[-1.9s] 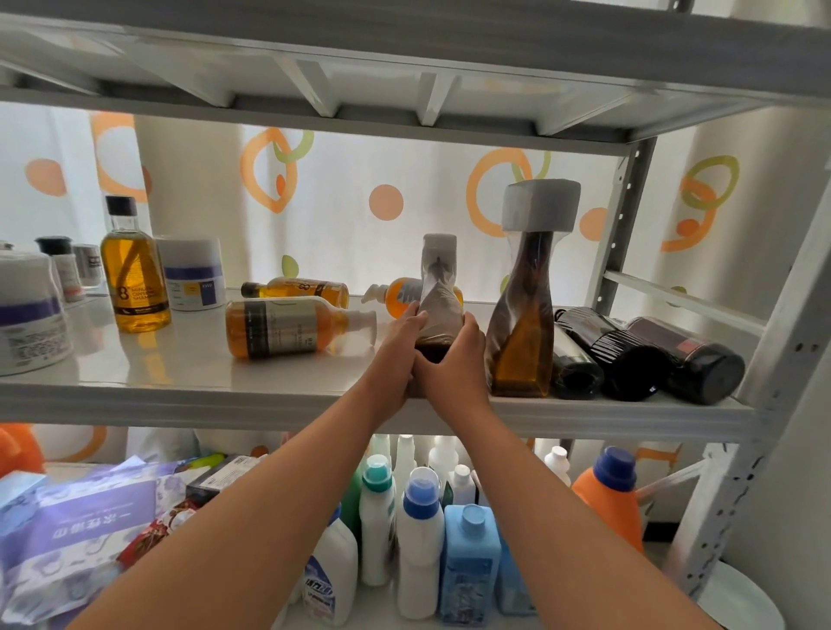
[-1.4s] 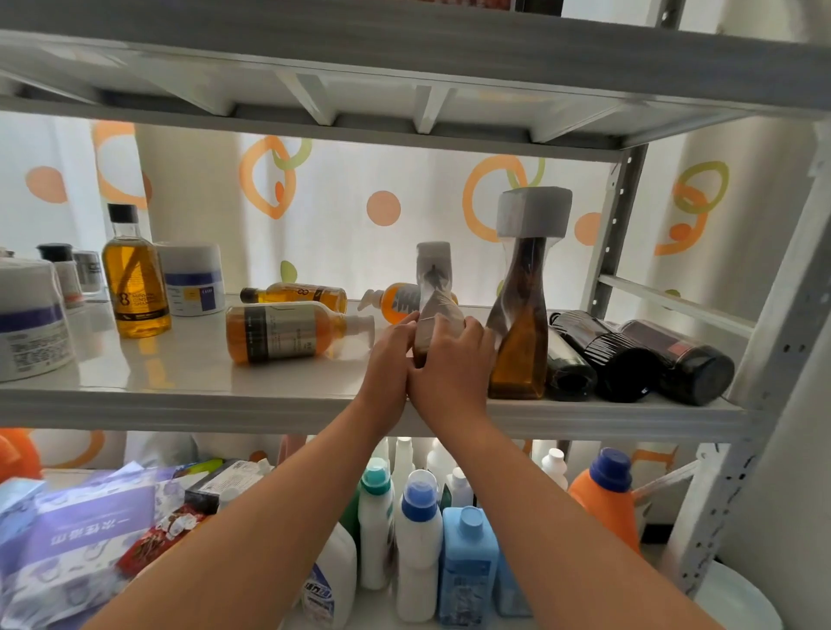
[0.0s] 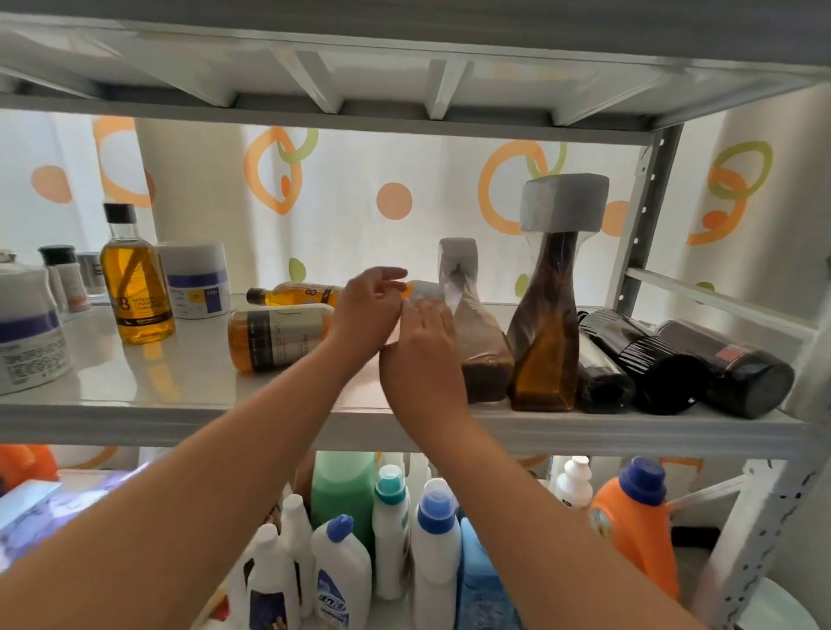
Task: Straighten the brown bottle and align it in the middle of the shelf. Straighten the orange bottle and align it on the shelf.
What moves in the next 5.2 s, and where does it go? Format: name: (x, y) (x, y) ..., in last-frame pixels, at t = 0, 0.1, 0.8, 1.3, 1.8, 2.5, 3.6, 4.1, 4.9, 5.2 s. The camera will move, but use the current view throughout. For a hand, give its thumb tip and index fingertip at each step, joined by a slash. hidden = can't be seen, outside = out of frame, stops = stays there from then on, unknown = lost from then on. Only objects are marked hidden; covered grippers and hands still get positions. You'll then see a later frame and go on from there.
orange pump bottle: (423, 292) (423, 292) (422, 298) (418, 294) (410, 281) (389, 282) (406, 272) (411, 291) (419, 318) (404, 327)
left hand: (394, 290)/(405, 272) (373, 288)/(385, 270) (389, 312)/(387, 302) (395, 302)/(390, 287) (366, 261)/(365, 248) (343, 243)/(372, 234) (425, 265)/(400, 293) (415, 272)/(401, 302) (397, 296)/(407, 304) (388, 308)/(409, 314)
right hand: (398, 335)/(407, 289) (382, 339)/(386, 294) (380, 313)/(407, 286) (392, 305)/(441, 269) (388, 306)/(438, 275) (365, 312)/(412, 281) (390, 314)/(416, 279) (397, 350)/(404, 307) (376, 360)/(396, 323) (367, 371)/(376, 323)

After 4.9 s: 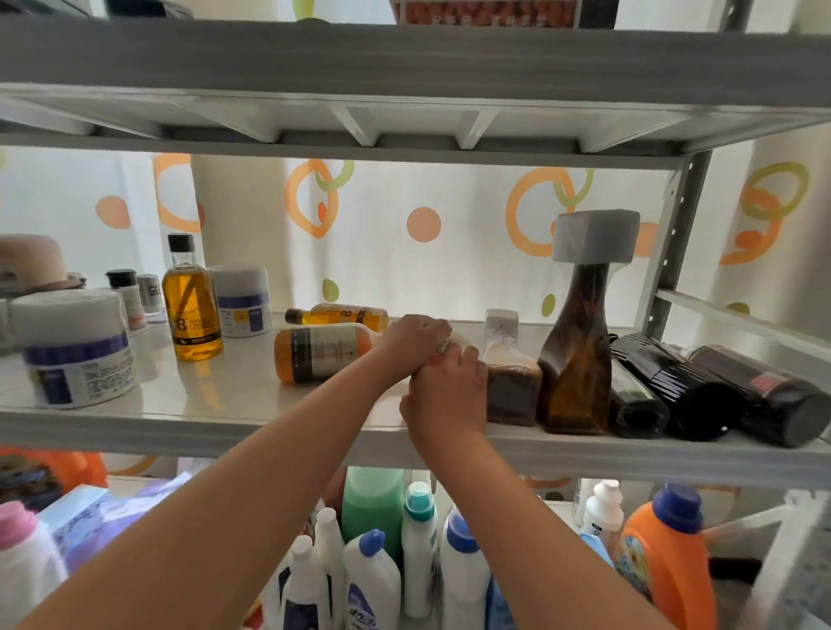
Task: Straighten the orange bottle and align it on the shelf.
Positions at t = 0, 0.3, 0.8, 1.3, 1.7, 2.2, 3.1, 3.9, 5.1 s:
brown bottle in plastic wrap: (509, 377) (509, 377) (505, 342) (489, 347) (488, 346) (505, 385) stops
orange pump bottle: (453, 342) (441, 352) (448, 388) (447, 390) (445, 390) (436, 393) stops
amber bottle with cream label: (323, 353) (323, 353) (323, 353) (323, 353) (323, 353) (323, 353) (326, 360) (327, 360) (380, 350)
left hand: (432, 321)/(441, 328) (425, 333)/(444, 338) (459, 352)/(442, 334) (446, 351)/(434, 332) (450, 349)/(437, 331) (312, 310)/(319, 299) (323, 387)/(311, 330) (324, 388)/(312, 343) (357, 394)/(352, 364)
right hand: (413, 382)/(431, 347) (406, 393)/(414, 348) (470, 383)/(479, 360) (460, 382)/(472, 360) (459, 381)/(471, 365) (329, 378)/(326, 356) (293, 376)/(348, 331) (311, 373)/(347, 349) (345, 396)/(348, 361)

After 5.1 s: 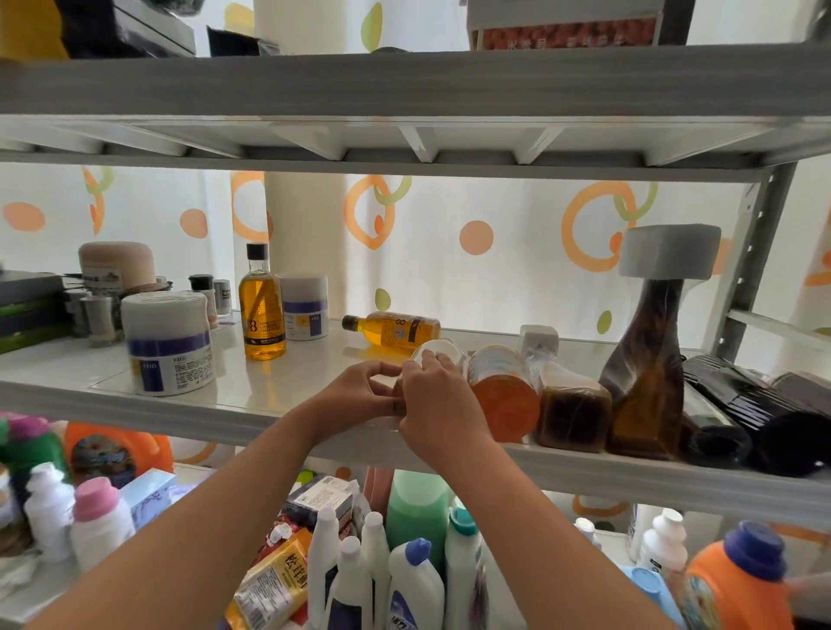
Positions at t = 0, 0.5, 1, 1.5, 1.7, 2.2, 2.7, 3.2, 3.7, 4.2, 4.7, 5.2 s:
amber bottle with cream label: (438, 357) (441, 360) (416, 409) (422, 391) stops
yellow bottle with black cap: (397, 331) (397, 331) (397, 331) (397, 331) (397, 331) (394, 331) (391, 341) (383, 357) (383, 377) (371, 393) stops
left hand: (415, 399)/(410, 369) (417, 406)/(411, 375) (406, 385)/(408, 345) (386, 294)/(393, 297) (380, 304)/(383, 308) (379, 309)/(387, 313) (371, 306)/(384, 316) (368, 317)/(379, 335) (372, 344)/(383, 353) (357, 355)/(363, 380) (354, 353)/(368, 373) (295, 323)/(306, 322)
right hand: (405, 400)/(408, 367) (407, 403)/(407, 368) (408, 363)/(405, 347) (408, 323)/(406, 320) (417, 323)/(415, 311) (408, 342)/(407, 315) (379, 345)/(382, 314) (359, 358)/(380, 335) (370, 371)/(398, 363) (354, 388)/(382, 381) (356, 393)/(373, 361) (321, 331)/(335, 316)

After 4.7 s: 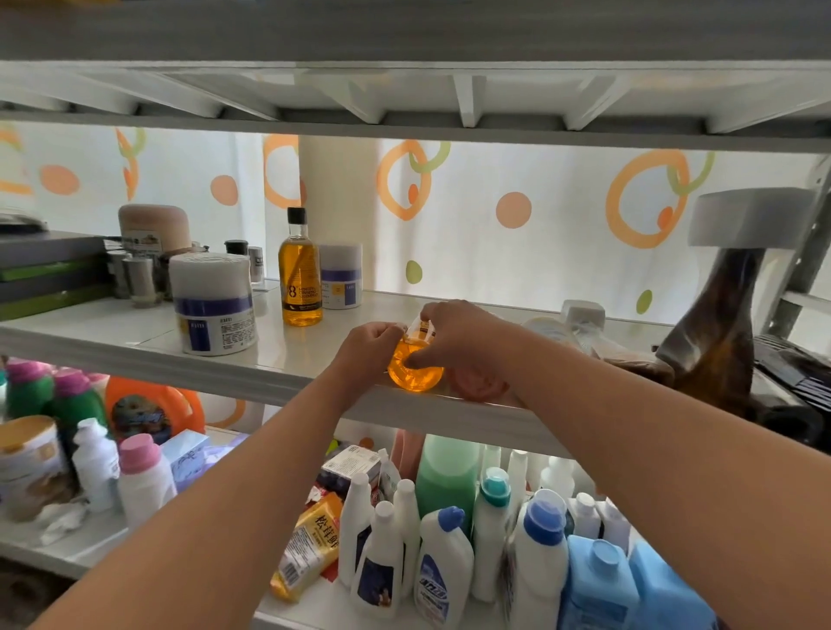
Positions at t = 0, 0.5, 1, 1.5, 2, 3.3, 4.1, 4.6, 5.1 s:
yellow bottle with black cap: (300, 275) (300, 275) (299, 262) (300, 273) (333, 291) (373, 312) stops
left hand: (400, 320)/(412, 341) (342, 287)/(352, 287) (328, 282)/(290, 264) (322, 303)/(287, 296) (350, 326)/(329, 308) (381, 364)/(359, 329) (338, 330)/(344, 308) (260, 299)/(254, 296) (146, 286)/(149, 270)
right hand: (405, 359)/(419, 328) (372, 294)/(383, 281) (369, 336)/(385, 319) (378, 335)/(390, 316) (379, 330)/(403, 329) (357, 351)/(405, 328) (345, 321)/(387, 276) (333, 274)/(347, 276) (235, 352)/(253, 315)

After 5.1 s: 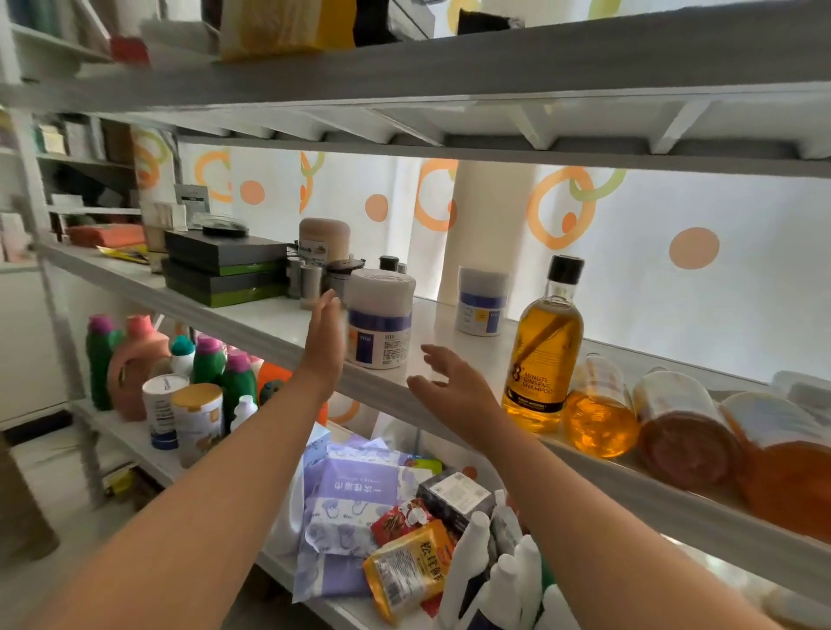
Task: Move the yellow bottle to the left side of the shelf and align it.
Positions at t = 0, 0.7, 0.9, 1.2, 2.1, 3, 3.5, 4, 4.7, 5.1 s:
white jar with blue band: (379, 318) (402, 325) (416, 329) (437, 336) (470, 343) stops
white jar with blue band: (482, 301) (482, 301) (482, 301) (482, 301) (482, 301) (482, 301) (457, 298) (434, 295) (400, 323) (399, 322)
left hand: (336, 297)/(335, 282) (360, 308)/(385, 305) (378, 309)/(403, 315) (401, 316)/(428, 325) (422, 324)/(438, 321) (483, 294)/(453, 253) unknown
right hand: (402, 371)/(417, 336) (390, 373)/(406, 331) (399, 375)/(414, 337) (415, 381)/(430, 344) (488, 364)/(492, 396) unknown

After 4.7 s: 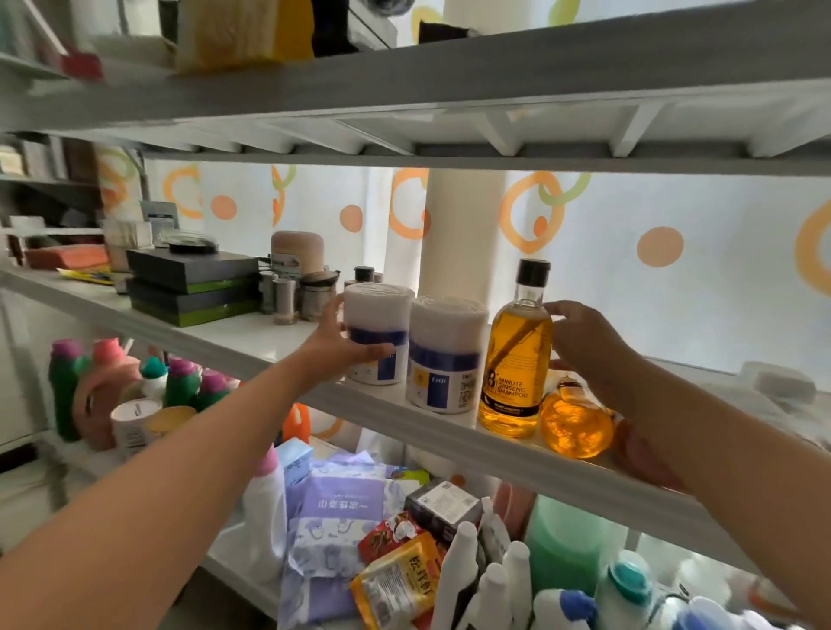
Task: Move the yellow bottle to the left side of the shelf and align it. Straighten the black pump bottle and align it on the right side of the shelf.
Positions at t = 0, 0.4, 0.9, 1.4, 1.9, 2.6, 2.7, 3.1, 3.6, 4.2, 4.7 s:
left hand: (390, 351)/(350, 294) (396, 345)/(355, 312) (384, 351)/(358, 315) (312, 287)/(305, 283) (592, 282)/(582, 293) outside outside outside outside outside outside
right hand: (531, 328)/(526, 314) (539, 339)/(530, 315) (545, 347)/(545, 308) (601, 359)/(589, 308) (784, 371)/(763, 321) outside outside outside outside outside outside

